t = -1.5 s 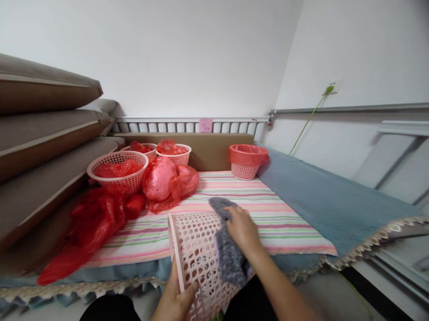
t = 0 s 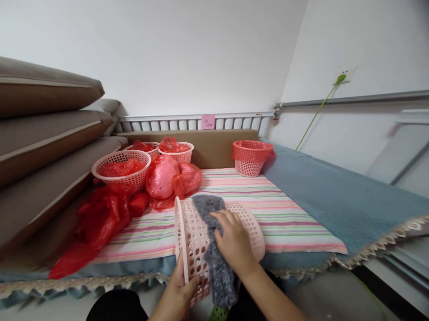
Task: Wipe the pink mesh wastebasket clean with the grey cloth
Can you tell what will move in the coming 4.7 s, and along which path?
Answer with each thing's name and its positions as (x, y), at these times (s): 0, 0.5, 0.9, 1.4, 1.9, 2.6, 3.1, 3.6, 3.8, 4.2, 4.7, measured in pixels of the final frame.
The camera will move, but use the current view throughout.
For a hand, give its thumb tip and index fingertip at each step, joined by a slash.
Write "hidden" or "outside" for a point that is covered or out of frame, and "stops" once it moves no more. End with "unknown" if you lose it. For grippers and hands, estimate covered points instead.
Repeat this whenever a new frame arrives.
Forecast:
pink mesh wastebasket: (218, 245) (213, 251) (211, 243) (211, 251) (212, 246) (211, 251) (217, 241) (211, 248) (213, 251) (216, 250) (219, 247)
grey cloth: (217, 250) (242, 243) (183, 253) (250, 242) (185, 256) (248, 244) (179, 234) (248, 242) (249, 246) (215, 254) (190, 253)
left hand: (202, 268)/(188, 236) (194, 251)/(187, 226) (187, 272)/(176, 242) (196, 274)/(188, 248) (193, 288)/(183, 252) (201, 257)/(190, 232) (215, 231)/(209, 222) (204, 267)/(192, 238) (202, 263)/(194, 234) (200, 267)/(185, 240) (195, 273)/(185, 245)
right hand: (223, 229)/(211, 214) (246, 224)/(240, 211) (179, 247)/(168, 229) (257, 224)/(251, 212) (184, 249)/(172, 230) (255, 226)/(248, 214) (180, 253)/(171, 233) (255, 223)/(246, 209) (254, 227)/(246, 214) (218, 235)/(205, 219) (193, 245)/(180, 228)

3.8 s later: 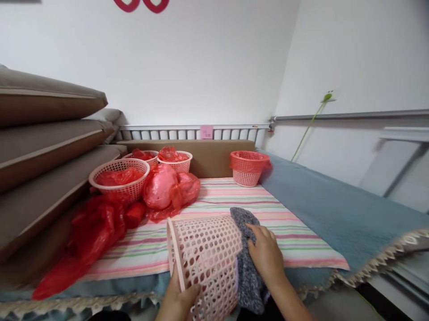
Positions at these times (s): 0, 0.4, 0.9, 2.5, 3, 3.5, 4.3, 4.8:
grey cloth: (249, 259) (215, 268) (189, 267) (236, 255) (184, 263) (243, 252) (180, 269) (244, 263)
left hand: (201, 278)/(192, 246) (199, 282)/(183, 252) (193, 289)/(183, 258) (195, 274)/(180, 249) (192, 290)/(184, 254) (201, 288)/(186, 255) (182, 278)/(178, 255) (196, 277)/(184, 248)
right hand: (254, 238)/(245, 225) (217, 247)/(204, 230) (192, 258)/(178, 239) (242, 234)/(234, 222) (193, 255)/(180, 237) (245, 233)/(236, 220) (184, 270)/(167, 249) (250, 243)/(240, 228)

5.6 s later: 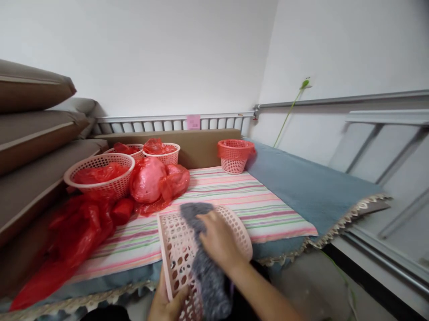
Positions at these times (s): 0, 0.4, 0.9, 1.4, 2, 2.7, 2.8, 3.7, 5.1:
pink mesh wastebasket: (201, 252) (200, 259) (202, 259) (207, 251) (207, 261) (210, 258) (212, 258) (211, 258) (207, 258)
grey cloth: (208, 260) (234, 247) (225, 256) (184, 257) (242, 256) (200, 266) (188, 268) (195, 267) (245, 253)
left hand: (184, 281)/(172, 252) (188, 269)/(177, 238) (187, 275)/(172, 245) (177, 283)/(171, 252) (188, 288)/(180, 254) (188, 289)/(184, 257) (190, 293)/(180, 255) (185, 287)/(176, 253) (186, 294)/(183, 254)
right hand: (207, 233)/(199, 217) (236, 224)/(231, 212) (221, 227)/(215, 214) (186, 241)/(177, 225) (240, 230)/(235, 218) (199, 244)/(189, 228) (190, 251)/(177, 232) (196, 246)/(184, 230) (247, 236)/(239, 224)

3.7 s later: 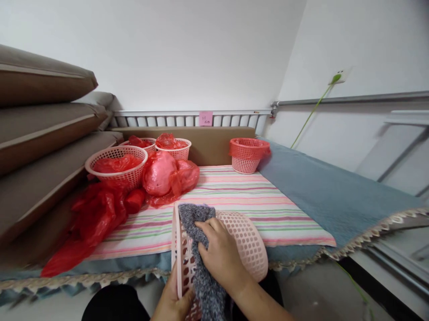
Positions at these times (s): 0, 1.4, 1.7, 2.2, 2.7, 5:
pink mesh wastebasket: (219, 254) (215, 254) (214, 256) (218, 253) (219, 258) (195, 247)
grey cloth: (203, 260) (254, 253) (248, 254) (194, 257) (197, 261) (226, 240)
left hand: (192, 279)/(184, 245) (193, 285)/(191, 247) (194, 288)/(192, 250) (195, 295)/(192, 253) (195, 268)/(185, 228) (187, 256)/(173, 230)
right hand: (204, 241)/(194, 224) (256, 236)/(249, 224) (247, 233)/(239, 222) (195, 240)/(184, 225) (199, 242)/(187, 224) (231, 219)/(225, 206)

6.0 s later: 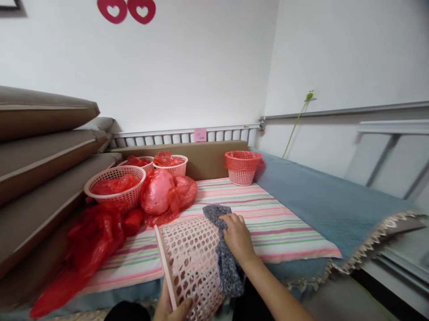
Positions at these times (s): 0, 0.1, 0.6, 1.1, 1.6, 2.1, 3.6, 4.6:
pink mesh wastebasket: (196, 265) (196, 268) (199, 275) (206, 262) (199, 270) hidden hidden (202, 281)
grey cloth: (225, 251) (226, 252) (233, 260) (176, 278) (231, 255) (165, 278) (236, 261) (242, 266)
left hand: (188, 284)/(172, 256) (186, 279)/(172, 253) (186, 290)/(174, 255) (184, 300)/(172, 268) (186, 284)/(176, 255) unknown
right hand: (230, 229)/(219, 219) (229, 231)/(219, 221) (230, 231)/(226, 218) (176, 265)/(166, 247) (232, 231)/(226, 219) (159, 271)/(153, 252) (237, 235)/(232, 223) (238, 237)/(231, 228)

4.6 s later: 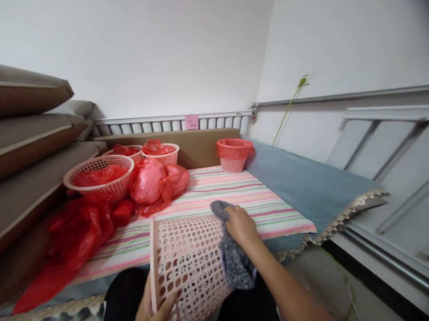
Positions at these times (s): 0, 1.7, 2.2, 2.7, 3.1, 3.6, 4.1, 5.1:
pink mesh wastebasket: (193, 264) hidden (201, 268) (207, 264) (213, 260) (208, 257) (208, 258) (211, 236)
grey cloth: (232, 247) (176, 267) (232, 259) (243, 258) (190, 267) (193, 257) (190, 256) (183, 244)
right hand: (228, 221)/(222, 213) (173, 238)/(168, 223) (232, 230)/(227, 219) (241, 229)/(238, 221) (193, 255)/(181, 238) (185, 223)/(179, 214) (181, 224)/(174, 212) (178, 213)/(173, 204)

